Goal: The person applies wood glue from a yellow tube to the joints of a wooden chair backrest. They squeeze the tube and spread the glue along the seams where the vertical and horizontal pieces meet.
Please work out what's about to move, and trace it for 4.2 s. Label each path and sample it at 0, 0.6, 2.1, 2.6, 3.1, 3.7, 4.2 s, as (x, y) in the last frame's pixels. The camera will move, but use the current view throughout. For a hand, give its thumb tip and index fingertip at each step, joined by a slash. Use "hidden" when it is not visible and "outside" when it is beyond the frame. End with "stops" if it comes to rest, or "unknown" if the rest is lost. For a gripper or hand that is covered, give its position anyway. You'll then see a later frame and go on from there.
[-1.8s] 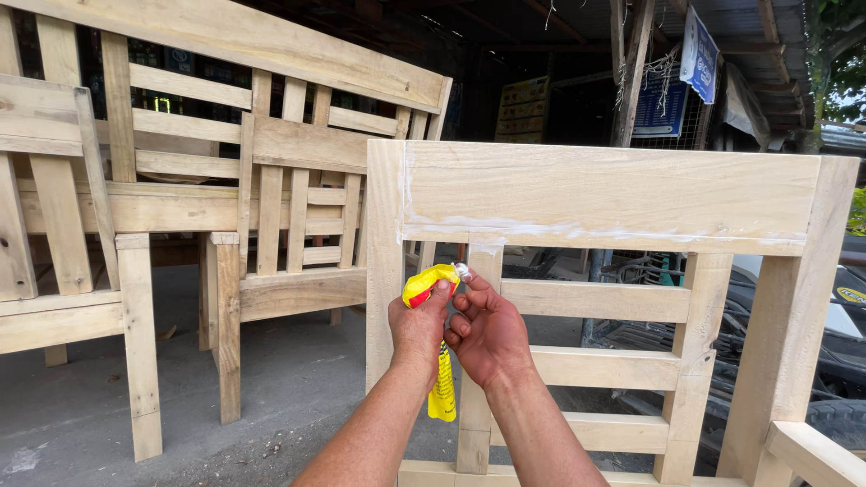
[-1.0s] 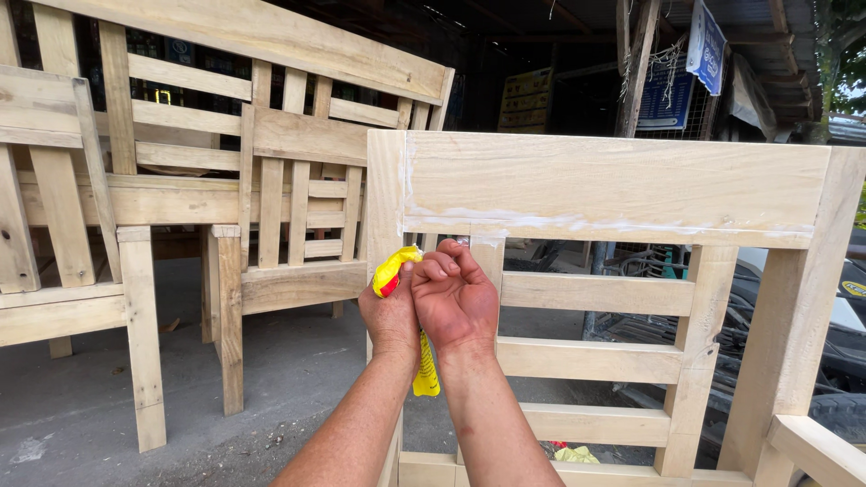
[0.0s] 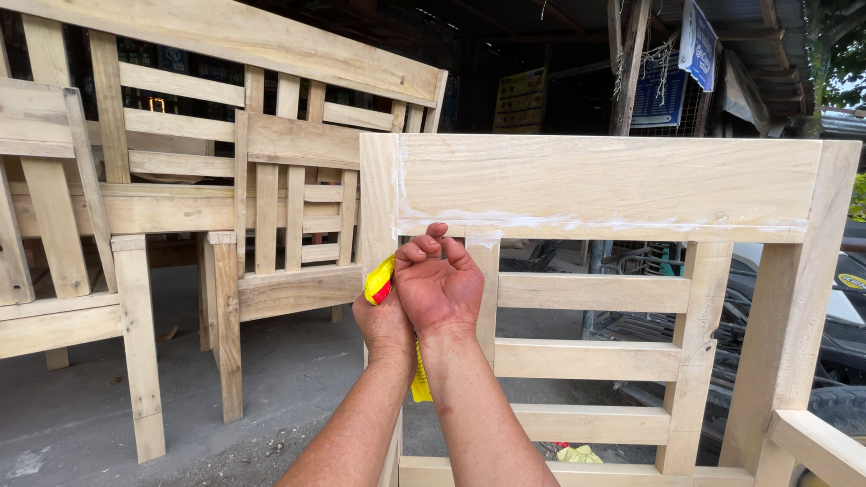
yellow glue tube: (380, 281) (374, 282) (373, 282) (397, 276) (421, 280) stops
left hand: (400, 268)/(403, 266) (391, 269)/(394, 270) (390, 272)/(395, 273) (419, 267)/(421, 280) (447, 281)/(444, 285) stops
right hand: (446, 234)/(442, 221) (434, 258)/(461, 232) (427, 250)/(459, 233) (459, 293)/(457, 264) (484, 294)/(468, 277) (495, 295)/(480, 279) (522, 293)/(512, 265)

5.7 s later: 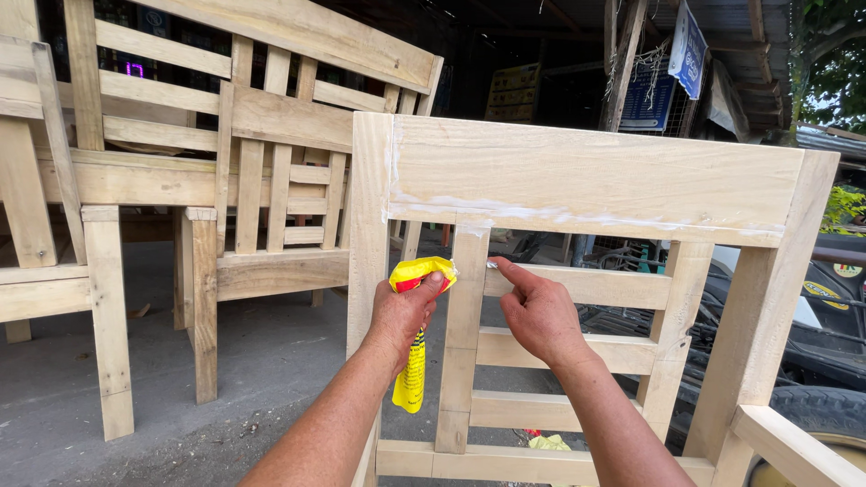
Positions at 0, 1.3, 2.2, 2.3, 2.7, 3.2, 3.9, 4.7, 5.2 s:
yellow glue tube: (415, 272) (434, 270) stops
left hand: (444, 276)/(440, 284) (461, 275)/(459, 281) (458, 272)/(453, 279) (457, 272)/(452, 277) (458, 272)/(456, 280) (459, 275)/(456, 287) stops
right hand: (512, 299)/(496, 258) (505, 325)/(489, 267) (515, 331)/(499, 270) (510, 332)/(500, 270) (499, 326)/(481, 278) (510, 332)/(481, 280) (503, 327)/(491, 301) (503, 339)/(481, 284) (510, 325)/(505, 256)

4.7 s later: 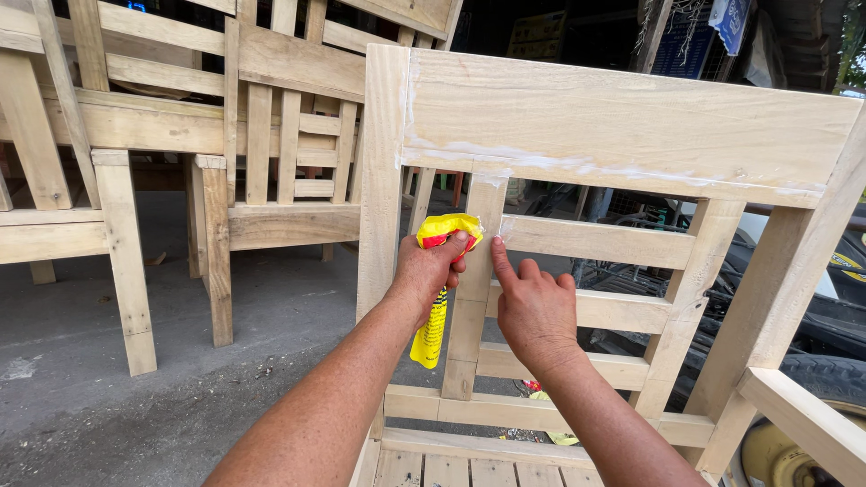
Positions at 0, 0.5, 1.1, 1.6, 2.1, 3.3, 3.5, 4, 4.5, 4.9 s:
left hand: (466, 234)/(465, 246) (472, 229)/(469, 242) (476, 230)/(472, 242) (468, 235)/(463, 245) (467, 238)/(453, 244) (450, 233)/(439, 246) (453, 236)/(440, 247) (454, 235)/(441, 248) (456, 236)/(435, 246) (456, 237)/(435, 244)
right hand: (513, 295)/(494, 239) (521, 281)/(521, 210) (517, 297)/(494, 242) (514, 293)/(500, 247) (506, 274)/(491, 247) (531, 286)/(503, 243) (530, 285)/(501, 244) (532, 282)/(507, 265) (530, 292)/(503, 282) (522, 294)/(499, 278)

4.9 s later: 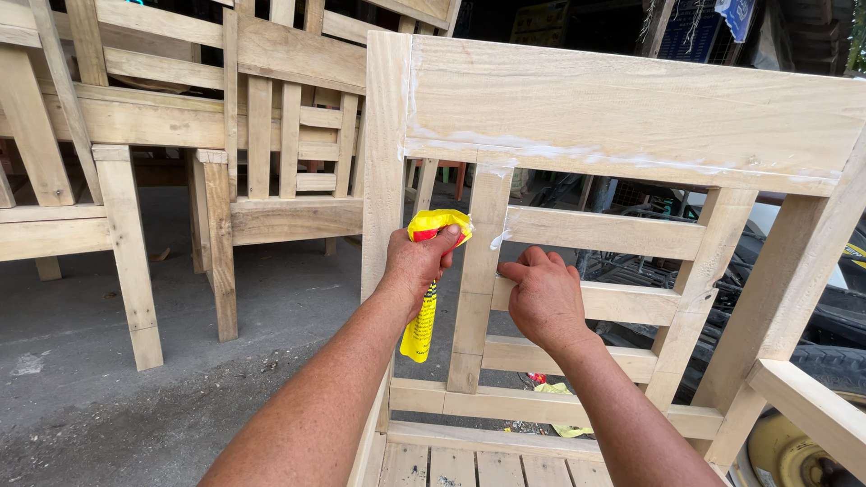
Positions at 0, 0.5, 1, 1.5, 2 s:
left hand: (460, 228)/(438, 237) (461, 230)/(443, 239) (460, 232)/(444, 242) (465, 234)/(453, 246) (464, 236)/(452, 247)

